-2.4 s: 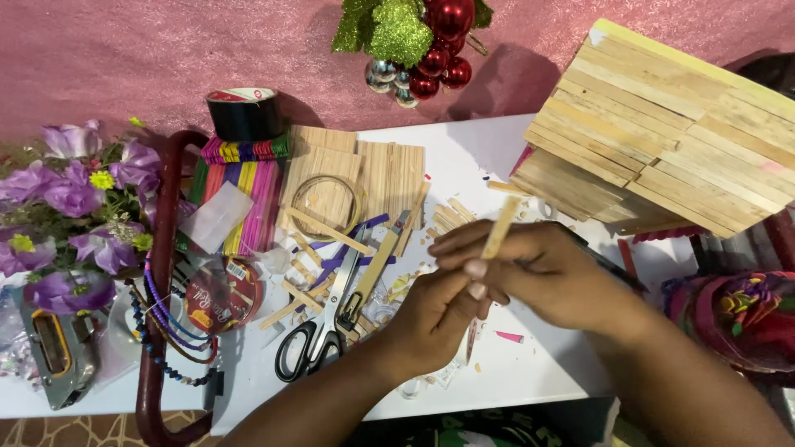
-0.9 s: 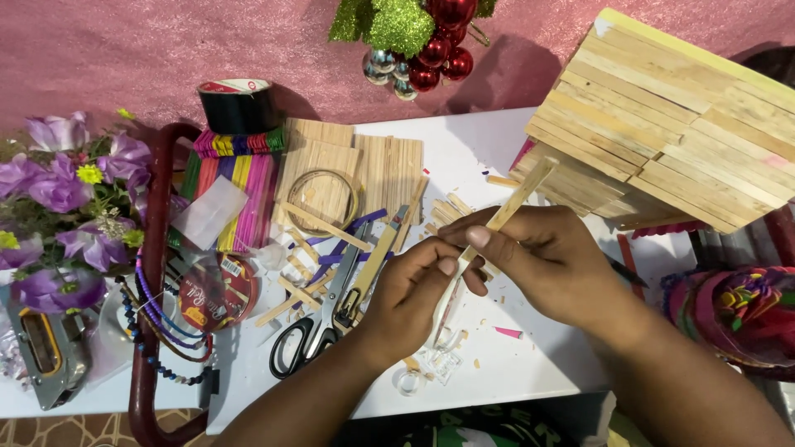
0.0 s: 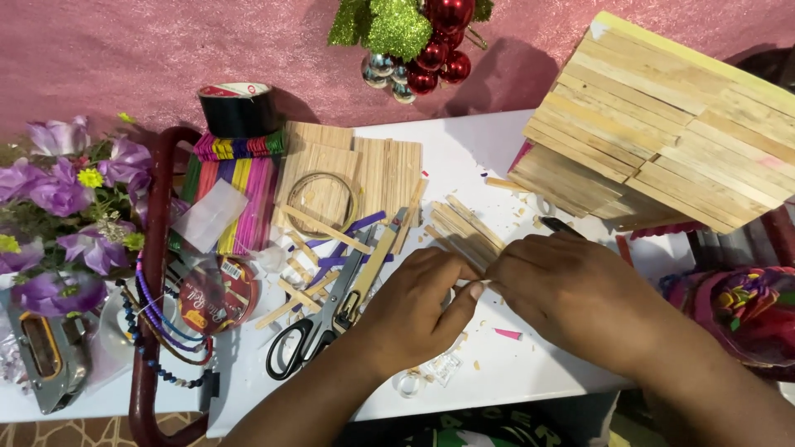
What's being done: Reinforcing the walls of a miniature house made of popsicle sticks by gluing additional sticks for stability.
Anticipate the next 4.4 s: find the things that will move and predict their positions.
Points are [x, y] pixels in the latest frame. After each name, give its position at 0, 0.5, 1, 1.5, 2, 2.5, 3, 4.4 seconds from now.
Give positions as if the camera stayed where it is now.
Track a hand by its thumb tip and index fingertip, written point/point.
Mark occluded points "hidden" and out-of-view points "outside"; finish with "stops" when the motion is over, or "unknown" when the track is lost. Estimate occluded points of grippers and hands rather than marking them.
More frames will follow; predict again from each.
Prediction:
long wooden popsicle stick: hidden hidden hidden hidden hidden [473, 240] hidden [436, 234]
white double-sided tape roll: hidden hidden hidden [439, 289] [446, 293] [453, 272] [397, 192] [356, 181]
left hand: [476, 291]/[472, 290] [465, 283]/[464, 282] [467, 275]/[463, 276] [437, 282]/[451, 278] [420, 293]/[437, 274] [449, 285]/[454, 225] [404, 246]/[422, 231] [390, 235]/[402, 228]
right hand: [511, 287]/[510, 290] [489, 264]/[491, 277] [477, 268]/[491, 279] [464, 268]/[457, 247] [464, 250]/[465, 241] [503, 223]/[489, 202] [497, 224]/[478, 213] [479, 241]/[473, 261]

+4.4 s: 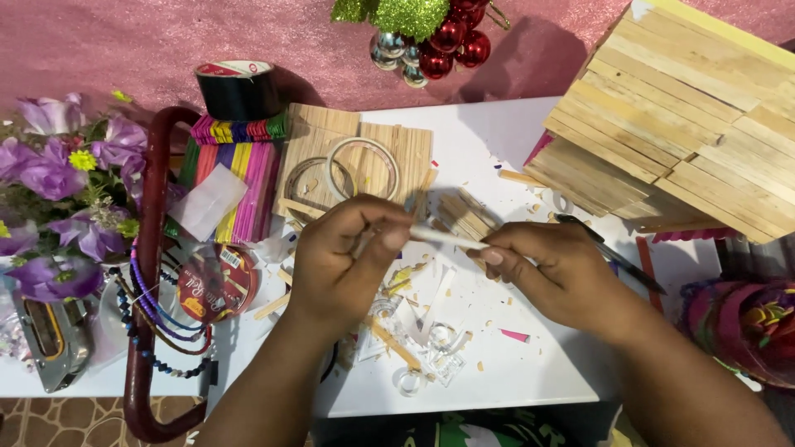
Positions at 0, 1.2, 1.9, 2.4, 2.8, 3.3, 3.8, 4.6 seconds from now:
long wooden popsicle stick: [445, 237] [322, 202] [441, 182] [447, 185] [464, 209] [473, 208] [512, 233] [488, 219]
yellow utility knife: [397, 281] [383, 273] [529, 199] [510, 216] [547, 227] [589, 234] [565, 238] [515, 233]
left hand: [396, 238]/[408, 230] [315, 208]/[347, 185] [446, 190]/[454, 166] [446, 181]/[452, 161] [469, 213]/[475, 194] [444, 195]/[436, 177] [493, 236]/[502, 228] [490, 237]/[485, 203]
right hand: [491, 245]/[483, 265] [410, 258]/[380, 251] [535, 227]/[511, 213] [512, 246]/[502, 249] [517, 254]/[517, 233] [543, 228]/[533, 215] [536, 252]/[529, 223] [526, 255]/[496, 216]

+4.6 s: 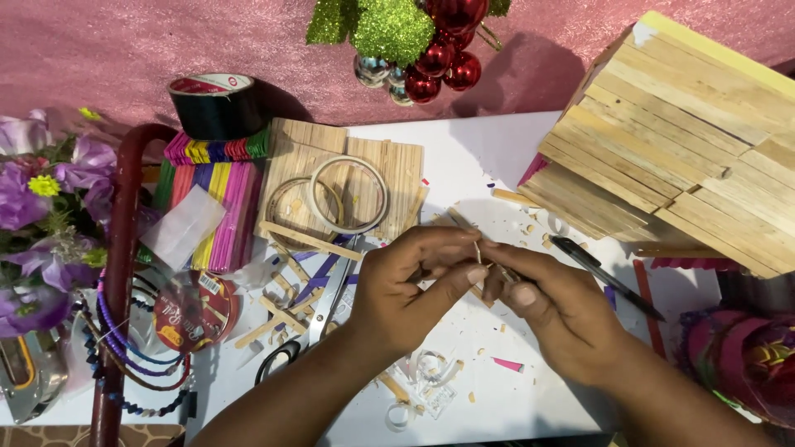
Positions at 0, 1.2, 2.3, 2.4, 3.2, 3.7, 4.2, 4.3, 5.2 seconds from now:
long wooden popsicle stick: [478, 255] [480, 262] [480, 268] [480, 268] [481, 269] [481, 268] [475, 262] [478, 264] [435, 244]
yellow utility knife: [507, 277] [500, 284] [501, 288] [502, 288] [503, 287] [522, 312] [528, 314] [526, 314] [509, 283]
left hand: [480, 275]/[475, 239] [477, 280]/[473, 251] [478, 283]/[476, 256] [478, 282]/[476, 255] [479, 279]/[477, 257] [477, 282]/[476, 255] [472, 273]/[469, 252] [475, 273]/[472, 252] [410, 253]/[394, 245]
right hand: [519, 293]/[487, 248] [515, 301]/[491, 265] [518, 302]/[489, 269] [517, 302]/[488, 269] [513, 298]/[488, 273] [519, 291]/[492, 270] [529, 290]/[497, 268] [524, 295]/[493, 267] [512, 274]/[489, 251]

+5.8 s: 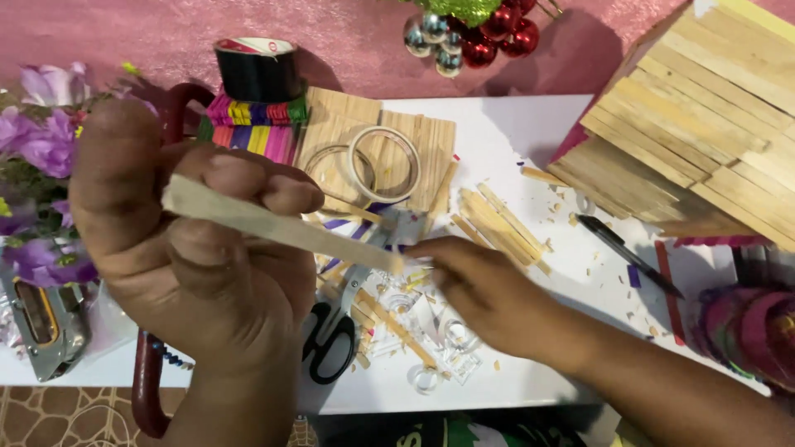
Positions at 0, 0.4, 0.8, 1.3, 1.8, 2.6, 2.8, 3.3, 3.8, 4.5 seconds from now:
long wooden popsicle stick: [283, 227] [373, 268] [472, 263] [474, 246] [471, 247] [496, 271] stops
short wooden stick piece: hidden hidden hidden [508, 209] [523, 191] [505, 245] [502, 245] [498, 250] stops
left hand: [204, 225]/[127, 131] [334, 242]/[296, 190] [452, 232]/[456, 212] [464, 216]/[469, 204] [469, 220]/[474, 210] [500, 251]/[512, 235] [501, 250]/[513, 238] [502, 250]/[513, 238] [499, 252]/[512, 241] [505, 248]/[516, 238]
right hand: [437, 275]/[407, 256] [345, 251]/[346, 254] [523, 221]/[528, 218] [526, 227]/[531, 221] [558, 218]/[549, 201] [542, 261]/[547, 247] [540, 253]/[543, 246] [550, 253]/[543, 249] [538, 257]/[538, 243] [540, 255]/[542, 241]

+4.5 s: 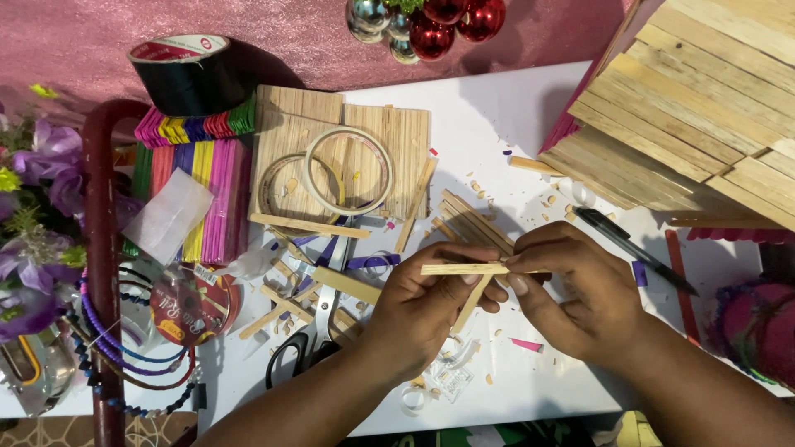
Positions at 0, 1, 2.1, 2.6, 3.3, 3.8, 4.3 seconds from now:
long wooden popsicle stick: [473, 298] [470, 313] hidden [510, 324] [489, 257] [482, 215] [473, 172]
short wooden stick piece: [465, 268] [466, 267] [455, 306] [520, 284] [422, 197] [410, 208] [374, 211]
short wooden stick piece: hidden hidden hidden hidden hidden [490, 228] [474, 283]
left hand: [476, 273]/[491, 258] [486, 288]/[492, 260] [498, 319]/[493, 307] [486, 301]/[477, 287] [414, 236]/[399, 214] [413, 237]/[398, 217] [415, 237]/[403, 212]
right hand: [517, 279]/[518, 264] [522, 273]/[523, 271] [523, 322]/[513, 307] [515, 293]/[513, 284] [504, 256]/[503, 242] [509, 249]/[510, 233] [512, 296]/[493, 284]

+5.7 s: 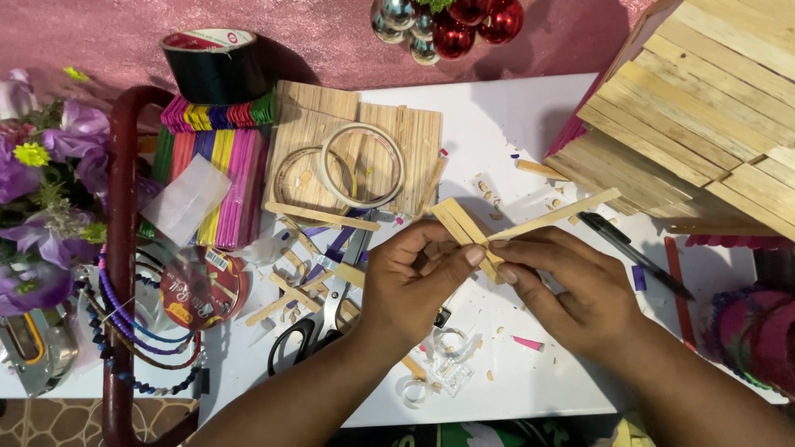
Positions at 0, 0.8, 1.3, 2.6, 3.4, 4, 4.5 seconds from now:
long wooden popsicle stick: [550, 216] [548, 216] [541, 212] [502, 185] [525, 209] [540, 210] [541, 214]
short wooden stick piece: [460, 236] [462, 237] [448, 236] [407, 219] [440, 240] [454, 246] [455, 245]
short wooden stick piece: [472, 230] [472, 232] [457, 230] [414, 211] [446, 232] [460, 240] [462, 239]
left hand: [477, 256]/[476, 244] [479, 257]/[478, 245] [469, 249]/[449, 225] [433, 227]/[417, 188] [465, 251]/[449, 240] [476, 258]/[457, 266] [478, 257]/[473, 245]
right hand: [509, 273]/[498, 248] [508, 273]/[494, 254] [504, 282]/[500, 275] [511, 253]/[513, 242] [532, 265]/[536, 246] [513, 272]/[508, 249] [514, 273]/[503, 254]

